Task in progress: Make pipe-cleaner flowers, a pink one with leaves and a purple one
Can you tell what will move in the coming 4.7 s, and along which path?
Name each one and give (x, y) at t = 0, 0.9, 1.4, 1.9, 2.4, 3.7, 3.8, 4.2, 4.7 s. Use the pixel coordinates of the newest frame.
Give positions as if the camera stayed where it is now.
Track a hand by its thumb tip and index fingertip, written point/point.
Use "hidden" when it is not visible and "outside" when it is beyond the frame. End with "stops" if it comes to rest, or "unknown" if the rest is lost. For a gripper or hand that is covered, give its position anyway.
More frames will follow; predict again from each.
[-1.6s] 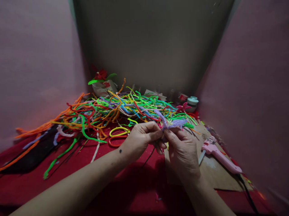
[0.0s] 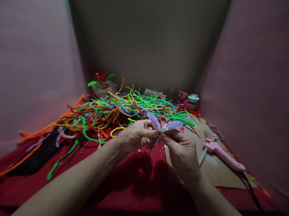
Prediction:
purple pipe-cleaner flower: (161, 128) (166, 123) (165, 122) (164, 123) (164, 122) (157, 117) (157, 117) (156, 117) (155, 116)
purple pipe-cleaner petal: hidden hidden hidden hidden hidden hidden hidden (185, 112) (181, 117)
left hand: (163, 134)/(157, 132) (167, 133)/(162, 133) (165, 137)/(162, 134) (164, 135)/(161, 136) (166, 131)/(159, 134) (161, 125)/(158, 131) (160, 125)/(158, 132) (160, 125)/(157, 129) (158, 123)/(158, 127)
right hand: (159, 136)/(158, 135) (165, 129)/(165, 132) (164, 129)/(164, 127) (163, 129)/(166, 127) (164, 129)/(168, 127) (184, 117)/(185, 117) (182, 118)/(184, 117) (187, 104)/(187, 104) (191, 114)/(193, 111)

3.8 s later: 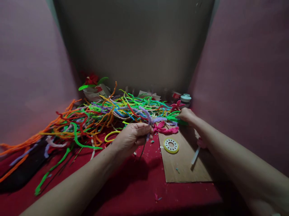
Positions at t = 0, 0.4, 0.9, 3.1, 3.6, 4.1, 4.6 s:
purple pipe-cleaner flower: (150, 119) (150, 120) (148, 118) (146, 118) (136, 113) stops
pink hot glue gun: (201, 143) (201, 143) (201, 143) (215, 132) (176, 122) (173, 124) (174, 125)
purple pipe-cleaner petal: hidden (178, 112) (173, 118) (158, 122) (147, 114) stops
left hand: (154, 127)/(152, 134) (153, 127)/(151, 132) (152, 125)/(152, 129) (148, 123)/(149, 126) (137, 116)/(139, 118) stops
right hand: (177, 118)/(178, 117) (180, 104)/(180, 104) (183, 114)/(184, 112) (206, 145)/(205, 142) (171, 129)/(170, 136) (170, 132)/(168, 135) (170, 133)/(168, 136)

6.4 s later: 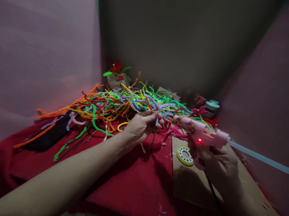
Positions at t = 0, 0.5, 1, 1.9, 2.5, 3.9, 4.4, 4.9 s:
purple pipe-cleaner flower: (158, 109) (157, 109) (157, 109) (159, 109) (162, 110) (176, 122) (179, 123) (178, 129)
pink hot glue gun: (203, 134) (202, 135) (209, 137) (234, 148) (230, 163) (246, 174) stops
purple pipe-cleaner petal: (168, 115) (168, 115) (168, 115) (169, 115) (173, 118) (193, 128) (195, 130) (194, 136)
left hand: (159, 113)/(161, 117) (159, 113)/(161, 117) (159, 113)/(161, 117) (160, 114)/(162, 118) (163, 116)/(164, 120) (177, 131)/(174, 141) (177, 135)/(174, 143) (178, 143)/(172, 146)
right hand: (193, 142)/(192, 148) (194, 142)/(188, 139) (195, 143)/(192, 142) (223, 158)/(226, 154) (232, 170)/(233, 163) (177, 131)/(178, 130) (177, 133)/(181, 131) (175, 141)/(181, 139)

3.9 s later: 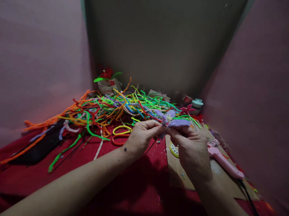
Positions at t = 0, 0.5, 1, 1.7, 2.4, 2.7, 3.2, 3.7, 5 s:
purple pipe-cleaner flower: (166, 120) (168, 121) (168, 126) (171, 130) (172, 124) (173, 124) (174, 123) (176, 122) (176, 121)
purple pipe-cleaner petal: (179, 124) (180, 125) (180, 130) (184, 136) (178, 131) (185, 138) (187, 133) (190, 132) hidden
left hand: (167, 127)/(165, 136) (167, 131)/(165, 138) (168, 137)/(164, 142) (169, 145)/(170, 144) (169, 133)/(165, 138) (168, 135)/(164, 137) (168, 136)/(168, 139) (172, 135)/(171, 137) (173, 136)/(167, 145)
right hand: (167, 127)/(167, 127) (167, 129)/(170, 127) (166, 136)/(171, 134) (168, 139)/(170, 137) (171, 136)/(169, 129) (167, 134)/(167, 130) (169, 132)/(168, 127) (171, 132)/(171, 135) (172, 131)/(173, 131)

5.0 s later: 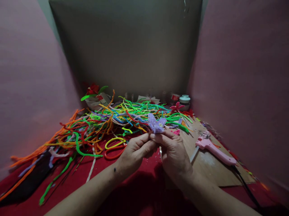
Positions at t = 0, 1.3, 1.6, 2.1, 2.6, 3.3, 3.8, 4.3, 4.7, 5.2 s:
purple pipe-cleaner flower: (156, 125) (147, 122) (144, 121) (142, 121) (153, 128) (147, 122) (136, 116) stops
pink hot glue gun: (210, 147) (210, 147) (210, 147) (210, 147) (210, 147) (207, 143) (202, 121) (181, 128) (167, 133) (167, 134)
purple pipe-cleaner petal: hidden hidden (182, 106) (173, 129) (168, 136) (163, 132) (151, 123) (146, 121) stops
left hand: (156, 140)/(153, 150) (148, 131)/(145, 141) (147, 129)/(147, 138) (147, 130)/(147, 137) (155, 138)/(156, 145) (150, 132)/(150, 140) (139, 123)/(140, 130) (136, 120)/(138, 129) (138, 122)/(140, 130) (139, 123)/(141, 130)
right hand: (152, 136)/(153, 136) (182, 116)/(180, 115) (187, 101)/(183, 101) (181, 123)/(184, 121) (174, 135)/(177, 132) (212, 149)/(210, 139) (195, 129)/(189, 123) unknown

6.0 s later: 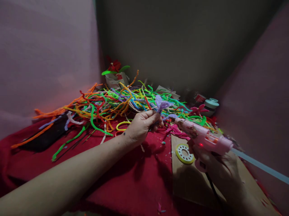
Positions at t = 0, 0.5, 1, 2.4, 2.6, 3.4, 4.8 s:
purple pipe-cleaner flower: (160, 104) (160, 104) (160, 105) (159, 103) (161, 104) (170, 113) (178, 121)
pink hot glue gun: (205, 138) (205, 138) (205, 139) (228, 137) (230, 141) (245, 171) (245, 171)
purple pipe-cleaner petal: (172, 116) (171, 116) (172, 117) (171, 115) (173, 116) (188, 127) (191, 124)
left hand: (162, 115)/(161, 123) (162, 114)/(161, 123) (162, 114)/(161, 123) (163, 112)/(160, 121) (164, 113)/(162, 122) (171, 122)/(169, 134) (174, 131)/(172, 143)
right hand: (192, 143)/(185, 123) (192, 145)/(187, 126) (193, 143)/(187, 123) (220, 147)/(222, 143) unknown

